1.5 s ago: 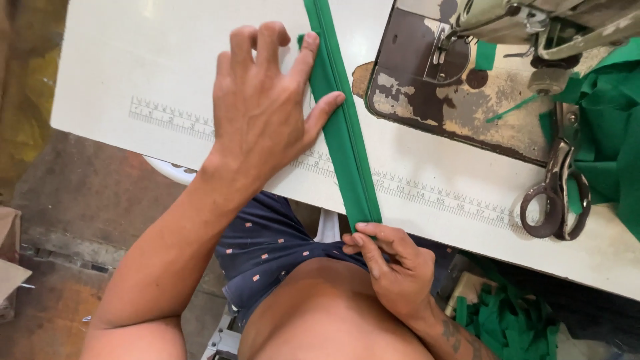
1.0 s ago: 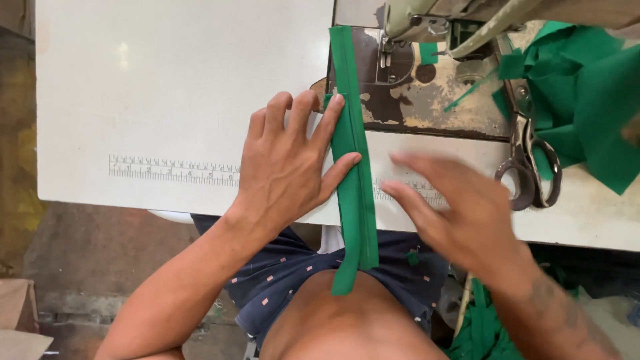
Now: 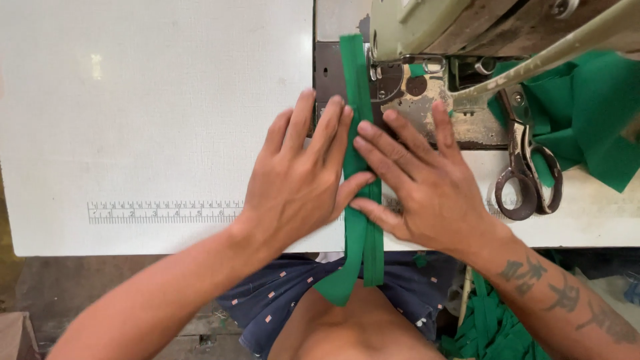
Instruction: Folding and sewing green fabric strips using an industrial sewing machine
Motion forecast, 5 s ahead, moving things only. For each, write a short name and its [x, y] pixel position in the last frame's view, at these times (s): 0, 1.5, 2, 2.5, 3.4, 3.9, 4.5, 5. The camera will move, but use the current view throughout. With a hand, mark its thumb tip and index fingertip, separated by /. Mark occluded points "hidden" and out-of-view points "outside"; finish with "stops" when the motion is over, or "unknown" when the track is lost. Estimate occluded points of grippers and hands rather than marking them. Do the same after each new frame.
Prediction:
green zipper with fabric strip: [361, 168] [366, 161] [364, 167] [366, 168] [367, 173] [365, 169] [360, 195] [363, 191]
left hand: [378, 176]/[348, 110] [378, 141]/[357, 71] [374, 152]/[370, 113] [375, 156]/[371, 117] [373, 157]/[374, 114] [371, 158]/[374, 110] [326, 199]/[338, 173] [348, 207]/[359, 181]
right hand: [349, 204]/[354, 139] [356, 173]/[365, 109] [469, 49]/[420, 45] [634, 98]/outside [434, 61]/[402, 57] [435, 40]/[420, 36] [385, 277]/[371, 275] [348, 271]/[345, 280]

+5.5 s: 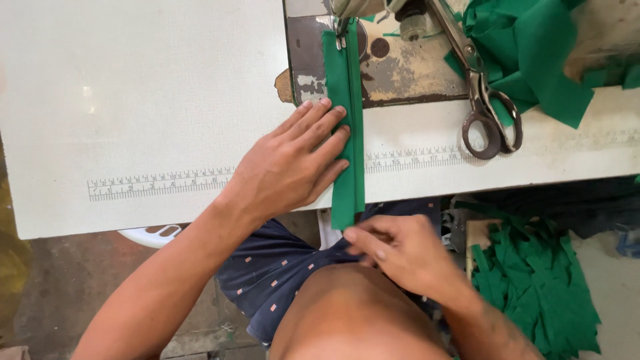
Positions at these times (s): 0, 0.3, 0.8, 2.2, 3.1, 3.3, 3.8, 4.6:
green zipper with fabric strip: [348, 125] [350, 127] [349, 120] [337, 70] [340, 87] stops
left hand: [348, 164]/[346, 133] [357, 167]/[352, 129] [351, 131]/[339, 83] [330, 117]/[330, 78] [332, 172]/[343, 151] [332, 172]/[344, 150] [335, 174]/[345, 156] [343, 136]/[337, 110]
right hand: [353, 222]/[351, 230] [354, 157]/[354, 107] [347, 164]/[351, 117] [347, 153]/[338, 117] [355, 198]/[351, 174] [354, 199]/[348, 179] [360, 195]/[351, 178] [349, 191]/[348, 158]

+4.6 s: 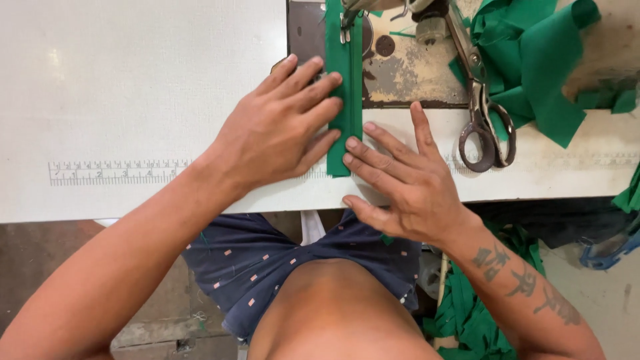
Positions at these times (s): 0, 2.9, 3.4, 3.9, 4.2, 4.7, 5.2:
green zipper with fabric strip: [345, 80] hidden outside outside [135, 104] [214, 162] [213, 166]
large metal scissors: [478, 100] [478, 100] [478, 100] [478, 100] [474, 110] [382, 237] [358, 214]

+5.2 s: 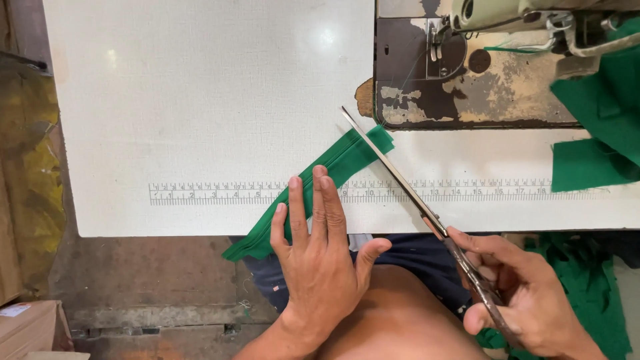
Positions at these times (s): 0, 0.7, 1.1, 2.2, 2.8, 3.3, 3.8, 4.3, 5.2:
green zipper with fabric strip: [305, 190] [310, 154] [329, 146] [400, 136] stops
green fabric strip: hidden hidden hidden outside [522, 239] [535, 233] [510, 259] [551, 356] [536, 250]
large metal scissors: [445, 238] [568, 155] [600, 120] stops
left hand: [388, 244]/[328, 179] [375, 243]/[386, 206] [331, 142]/[297, 93] [507, 269]/[503, 208] [517, 258]/[504, 241] [531, 263]/[535, 253] [536, 290]/[537, 251] [561, 353]/[572, 336] [551, 274]/[542, 267]
right hand: [464, 311]/[454, 233] [555, 202]/[576, 158] [475, 235]/[495, 171] outside [542, 233]/[536, 209] [524, 251]/[544, 215] [524, 245]/[515, 236] [596, 302]/[497, 244] [517, 243]/[524, 242]

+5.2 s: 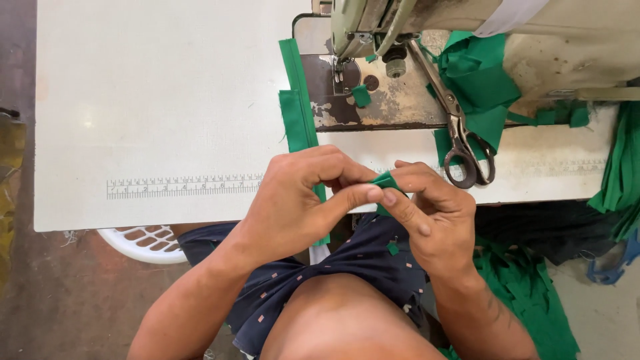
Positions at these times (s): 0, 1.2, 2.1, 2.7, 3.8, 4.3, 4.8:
green zipper with fabric strip: [301, 135] [302, 155] [303, 165] [324, 147] [331, 127] [335, 117] [334, 114]
green fabric strip: [384, 187] [325, 217] [328, 195] [351, 175] [352, 142] [355, 134] [355, 132]
left hand: [379, 190]/[377, 189] [300, 148]/[305, 153] [316, 120]/[308, 122] [345, 144]/[326, 97] [344, 147]/[333, 107] [345, 132]/[341, 101] [346, 127]/[341, 94]
right hand: [383, 193]/[387, 192] [324, 253]/[335, 260] [332, 234]/[332, 240] [365, 227]/[372, 217] [345, 160]/[339, 103] [346, 147]/[342, 89] [352, 146]/[346, 90]

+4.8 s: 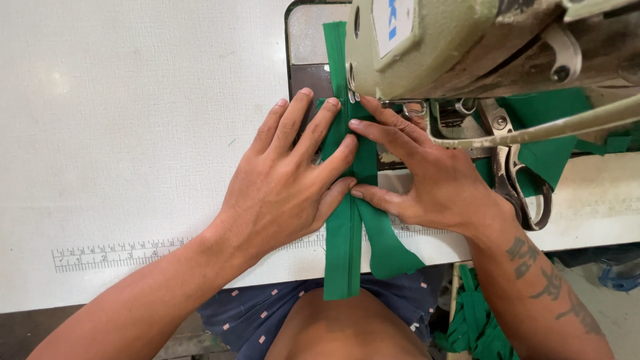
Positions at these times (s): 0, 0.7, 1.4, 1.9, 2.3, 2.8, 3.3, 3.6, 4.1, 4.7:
green fabric strip: [368, 185] [367, 188] [373, 198] [371, 196] [373, 198] [371, 195] [392, 195] [368, 197] [366, 197] [361, 201]
left hand: [355, 180]/[351, 137] [352, 175]/[348, 134] [353, 182]/[353, 149] [368, 188]/[347, 154] [368, 188]/[352, 148] [368, 189]/[359, 142] [356, 228]/[351, 171] [357, 250]/[351, 203] [354, 253]/[358, 208] [347, 255]/[352, 207]
right hand: [362, 195]/[356, 125] [360, 190]/[355, 122] [389, 132]/[414, 126] [472, 64]/[409, 85] unknown

